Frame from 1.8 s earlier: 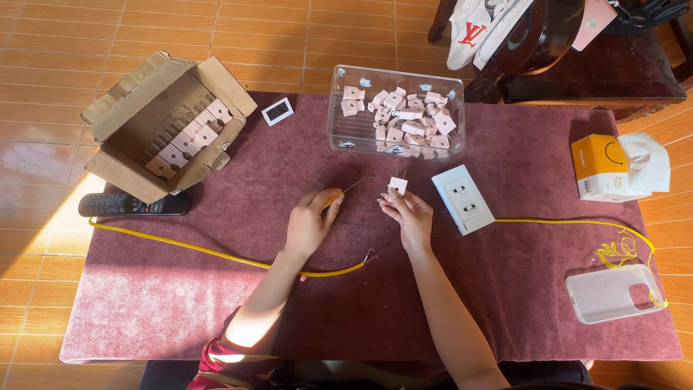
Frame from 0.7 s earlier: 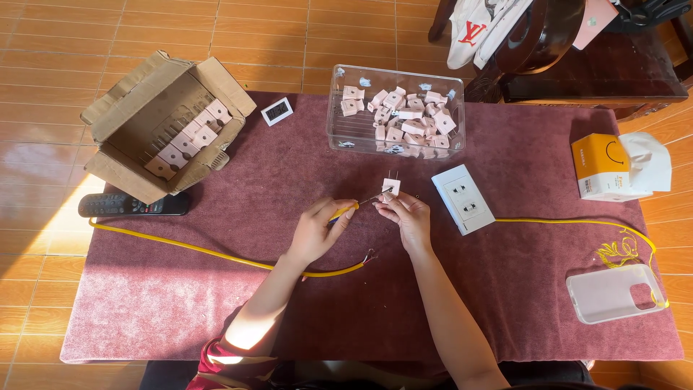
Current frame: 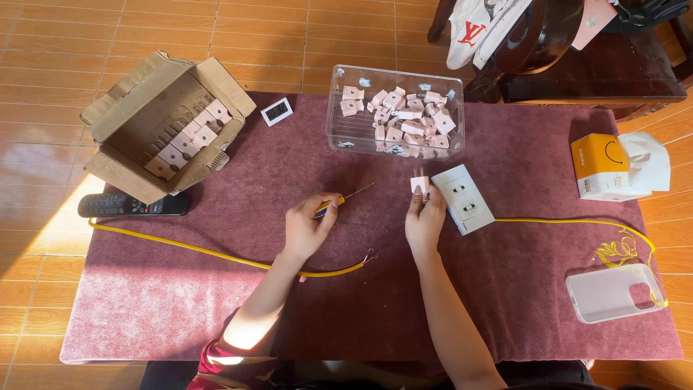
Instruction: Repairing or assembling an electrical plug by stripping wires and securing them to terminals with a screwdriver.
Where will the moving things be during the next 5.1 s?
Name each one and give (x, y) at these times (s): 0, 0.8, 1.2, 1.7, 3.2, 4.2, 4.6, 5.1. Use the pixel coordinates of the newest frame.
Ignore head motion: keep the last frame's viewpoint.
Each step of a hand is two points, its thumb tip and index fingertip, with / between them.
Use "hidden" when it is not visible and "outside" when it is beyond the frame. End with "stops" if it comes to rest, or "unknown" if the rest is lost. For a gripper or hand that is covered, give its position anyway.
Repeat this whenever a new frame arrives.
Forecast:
yellow and blue screwdriver: (341, 199) (326, 219) (327, 220) (324, 205) (334, 216) (325, 206) (320, 200) (320, 198)
pink two-pin plug: (419, 184) (398, 186) (389, 190) (376, 206) (393, 189) (373, 209) (378, 201) (391, 192)
left hand: (335, 202)/(338, 201) (322, 216)/(319, 220) (322, 215)/(321, 221) (317, 198)/(322, 207) (336, 210)/(332, 211) (320, 196)/(322, 203) (310, 190)/(313, 196) (311, 190)/(315, 191)
right hand: (419, 187)/(422, 188) (394, 191)/(394, 189) (387, 196)/(387, 192) (374, 216)/(372, 201) (388, 195)/(389, 189) (375, 219)/(369, 210) (376, 212)/(374, 203) (384, 199)/(385, 194)

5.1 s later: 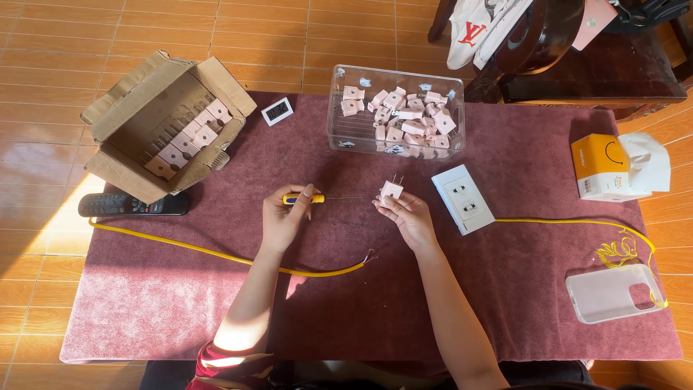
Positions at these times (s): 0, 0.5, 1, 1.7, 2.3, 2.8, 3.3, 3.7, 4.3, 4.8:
yellow and blue screwdriver: (321, 198) (348, 213) (351, 211) stops
left hand: (311, 190)/(316, 191) (346, 218)/(349, 211) (349, 215)/(351, 211) (348, 212)/(352, 202) (350, 210)/(349, 199) (356, 215)/(363, 211) (349, 212)/(352, 201) (348, 212)/(349, 202) (348, 212)/(354, 208) (352, 215)/(358, 212)

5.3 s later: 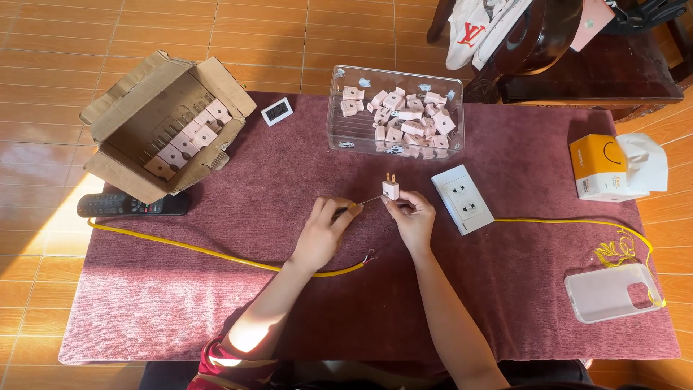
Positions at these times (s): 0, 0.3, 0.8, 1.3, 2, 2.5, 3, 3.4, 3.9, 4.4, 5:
pink two-pin plug: (390, 190) (412, 180) (419, 180) (407, 186) (402, 187) (404, 192) stops
left hand: (352, 214)/(359, 209) (343, 205)/(351, 195) (354, 216)/(354, 199) (356, 223)/(362, 211) (356, 223)/(362, 212) (356, 223)/(362, 214) (353, 222)/(359, 219) (359, 225)/(361, 211) (359, 221)/(368, 217) (361, 219)/(360, 211) (361, 219)/(360, 211)
right hand: (385, 200)/(393, 192) (404, 188)/(409, 184) (410, 187)/(414, 183) (398, 196)/(408, 190) (394, 197)/(399, 186) (390, 202)/(403, 192) (388, 204)/(406, 199) stops

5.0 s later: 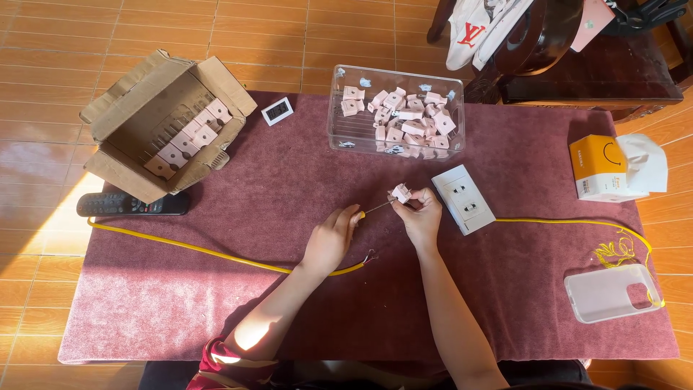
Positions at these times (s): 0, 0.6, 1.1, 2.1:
yellow and blue screwdriver: (361, 214) (359, 214) (346, 199) (340, 199)
pink two-pin plug: (401, 194) (399, 195) (384, 199) hidden
left hand: (363, 218)/(361, 211) (363, 222)/(370, 222) (359, 215)/(353, 195) (209, 87)/(203, 77)
right hand: (391, 200)/(408, 198) (390, 203)/(406, 198) (383, 200)/(390, 192) (356, 218)/(355, 203)

